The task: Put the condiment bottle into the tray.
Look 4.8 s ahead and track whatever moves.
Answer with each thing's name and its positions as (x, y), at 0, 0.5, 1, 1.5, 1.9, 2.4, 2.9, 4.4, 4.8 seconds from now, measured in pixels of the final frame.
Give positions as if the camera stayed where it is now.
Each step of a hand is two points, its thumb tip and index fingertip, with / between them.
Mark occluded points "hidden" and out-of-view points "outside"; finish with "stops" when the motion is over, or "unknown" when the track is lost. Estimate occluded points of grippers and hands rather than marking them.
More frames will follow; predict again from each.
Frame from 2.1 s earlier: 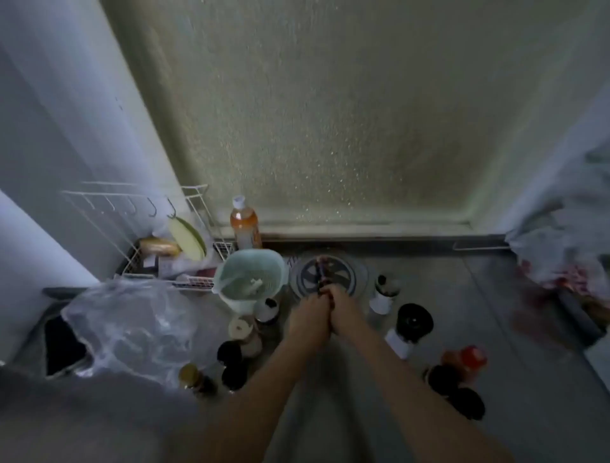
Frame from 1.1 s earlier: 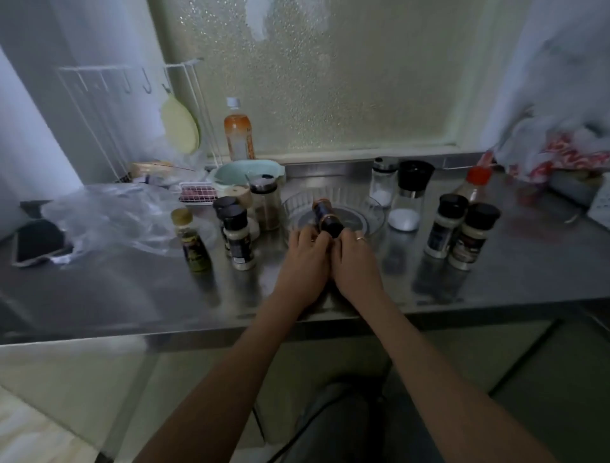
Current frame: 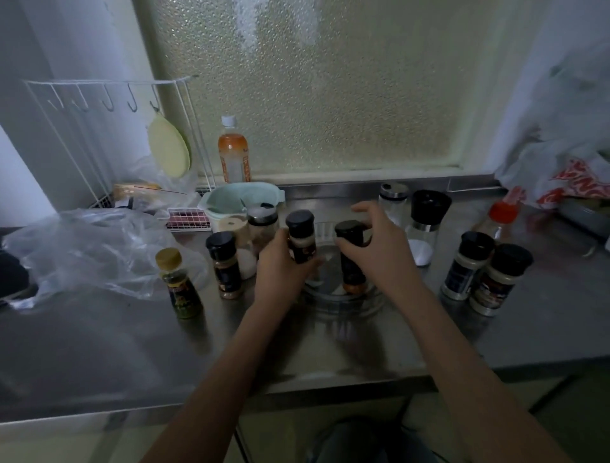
black-capped bottle of red spice: (352, 258) (327, 259) stops
black-capped spice bottle: (302, 242) (313, 223) stops
black-capped spice bottle: (226, 265) (225, 261) (228, 254) (328, 266) (301, 257) (301, 206) stops
black-capped bottle of pale spice: (498, 280) (498, 280) (502, 269) (491, 279) (397, 245) (366, 253) (354, 256) stops
yellow-capped dark sauce bottle: (179, 284) (179, 284) (179, 284) (179, 284) (179, 284) (179, 284) (188, 273) (291, 260) (291, 260)
black-topped glass salt grinder: (424, 227) (424, 227) (424, 227) (424, 227) (424, 227) (424, 227) (420, 229) (380, 247) (380, 247)
left hand: (323, 256)/(302, 238) (233, 255)/(197, 248) (249, 251)/(225, 240) (339, 274)/(321, 246) (306, 272)/(280, 251) (227, 266)/(194, 258) (213, 267)/(162, 259) (279, 208)/(274, 200) (270, 208)/(268, 206)
right hand: (334, 235)/(351, 207) (367, 235)/(385, 217) (461, 252)/(513, 238) (465, 263)/(484, 262) (367, 244)/(395, 223) (351, 254)/(367, 232) (412, 210)/(433, 192) (370, 201)/(386, 179) (373, 200)/(392, 186)

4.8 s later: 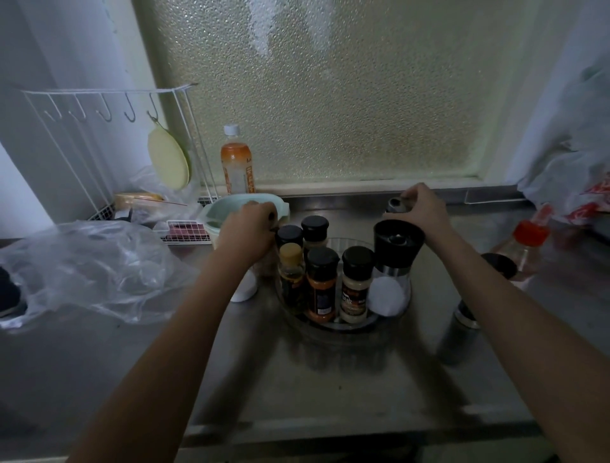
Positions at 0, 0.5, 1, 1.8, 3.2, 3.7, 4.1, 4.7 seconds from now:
clear round turntable tray: (343, 292) (343, 292) (343, 292) (347, 306) stops
black-topped glass salt grinder: (393, 267) (393, 267) (393, 267) (393, 267) (370, 287) (345, 291) (350, 290) (293, 240)
steel-lidded jar of white seasoning: (396, 212) (352, 230) (382, 274) stops
steel-lidded jar of brown seasoning: (264, 239) (286, 236) (337, 268) hidden (290, 249) (290, 249) (290, 249) (295, 244)
beige-lidded salt jar: (242, 282) (242, 282) (242, 282) (242, 282) (323, 296) (305, 278) (308, 292) (322, 243)
left hand: (271, 225)/(269, 222) (297, 204)/(288, 193) (361, 253)/(352, 236) (354, 273)/(344, 246) (344, 293)/(322, 262) (321, 270)/(300, 247) (318, 285)/(301, 259) (299, 256)/(301, 233)
right hand: (383, 215)/(404, 200) (336, 228)/(350, 202) (347, 196)/(354, 195) (355, 337)/(353, 337) (345, 297)/(376, 274) (343, 313)/(363, 288) (347, 317)/(363, 293) (395, 308)/(398, 298)

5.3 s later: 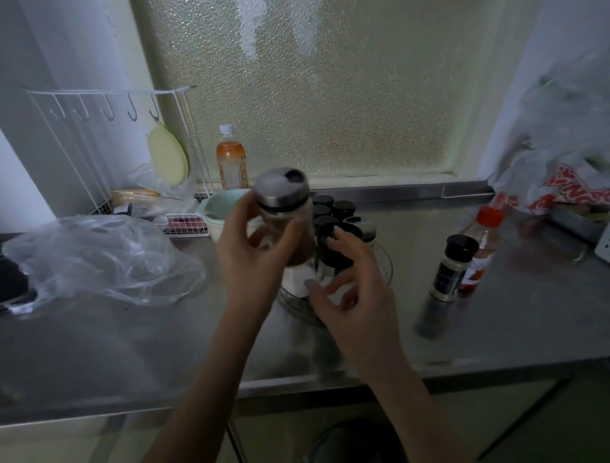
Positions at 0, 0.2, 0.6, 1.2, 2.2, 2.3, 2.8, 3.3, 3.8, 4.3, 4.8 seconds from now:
steel-lidded jar of white seasoning: (361, 235) (361, 235) (361, 235) (361, 235) (304, 269) (303, 265) (296, 261) (301, 219) stops
steel-lidded jar of brown seasoning: (286, 216) (346, 257) (421, 249) (392, 248) (344, 274) (339, 274) (331, 275) (330, 272) (327, 275) (304, 266) (292, 254)
beige-lidded salt jar: (297, 277) (297, 277) (297, 277) (297, 277) (297, 277) (297, 277) (297, 277) (317, 201) (374, 264) (342, 279) (314, 272)
left hand: (295, 218)/(271, 196) (355, 264)/(339, 223) (336, 310)/(318, 310) (333, 289)/(328, 273) (326, 289)/(293, 258) (319, 290)/(286, 260) (314, 285)/(301, 272) (346, 290)/(315, 280) (341, 287)/(311, 279) (346, 292)/(311, 271) (333, 288)/(317, 275)
right hand: (306, 281)/(327, 232) (314, 296)/(340, 244) (380, 258)/(412, 234) (361, 259)/(389, 241) (330, 290)/(353, 272) (333, 292)/(349, 280) (352, 198)/(355, 186) (309, 193)/(311, 185) (359, 244)/(376, 212) (328, 260)/(346, 245) (441, 274)/(481, 258)

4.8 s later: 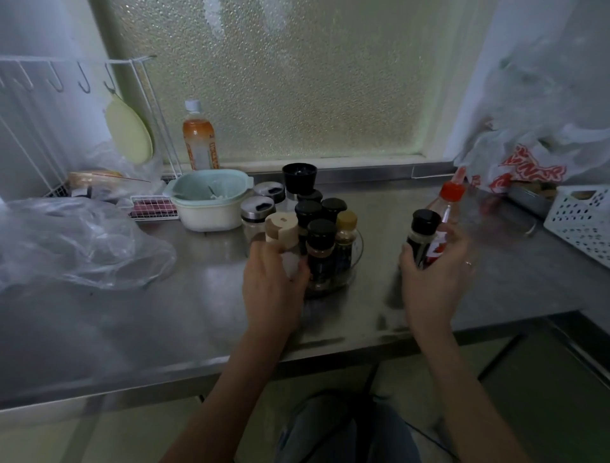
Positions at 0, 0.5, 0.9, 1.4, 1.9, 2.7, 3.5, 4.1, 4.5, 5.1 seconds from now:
black-capped spice bottle: (320, 254) (320, 254) (332, 235) (299, 214) stops
black-capped bottle with dark label: (418, 240) (416, 237) (421, 233) (336, 242) (337, 239) (302, 252) (293, 248) (276, 242) stops
yellow-capped dark sauce bottle: (345, 243) (345, 243) (345, 243) (345, 243) (345, 243) (345, 243) (326, 245) (323, 243) (309, 240) (309, 244)
beige-lidded salt jar: (282, 242) (261, 229) stops
red-nozzled sauce squeeze bottle: (443, 220) (443, 220) (443, 220) (443, 220) (443, 220) (388, 183) (352, 215) stops
left hand: (305, 263)/(288, 251) (327, 256)/(304, 239) (327, 255)/(310, 224) (331, 278)/(320, 250) (340, 265)/(328, 270) (274, 266)/(269, 269) (304, 266)/(288, 270) (287, 258)/(265, 258) (284, 259)/(271, 266) (280, 261)/(278, 268)
right hand: (407, 246)/(443, 229) (400, 244)/(429, 237) (402, 230)/(422, 223) (325, 249)/(339, 225) (327, 245)/(343, 228) (368, 189)/(392, 170) (313, 261)/(328, 243) (310, 262)/(325, 252) (298, 257)/(320, 255) (302, 263)/(322, 260)

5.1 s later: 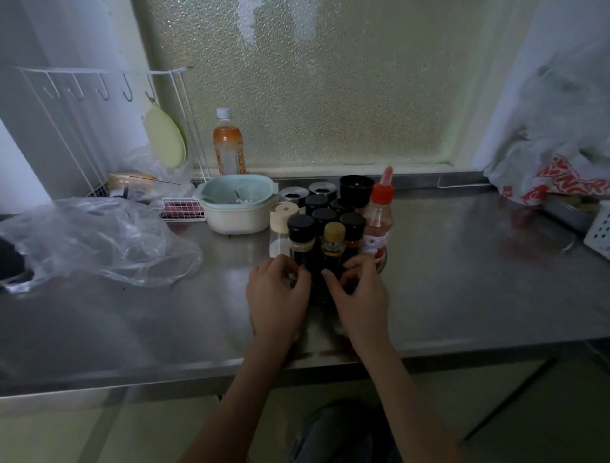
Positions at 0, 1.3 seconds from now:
clear round turntable tray: (328, 263) (333, 225)
left hand: (303, 267)/(300, 274) (330, 249)/(322, 248)
right hand: (324, 270)/(345, 268) (332, 243)/(346, 250)

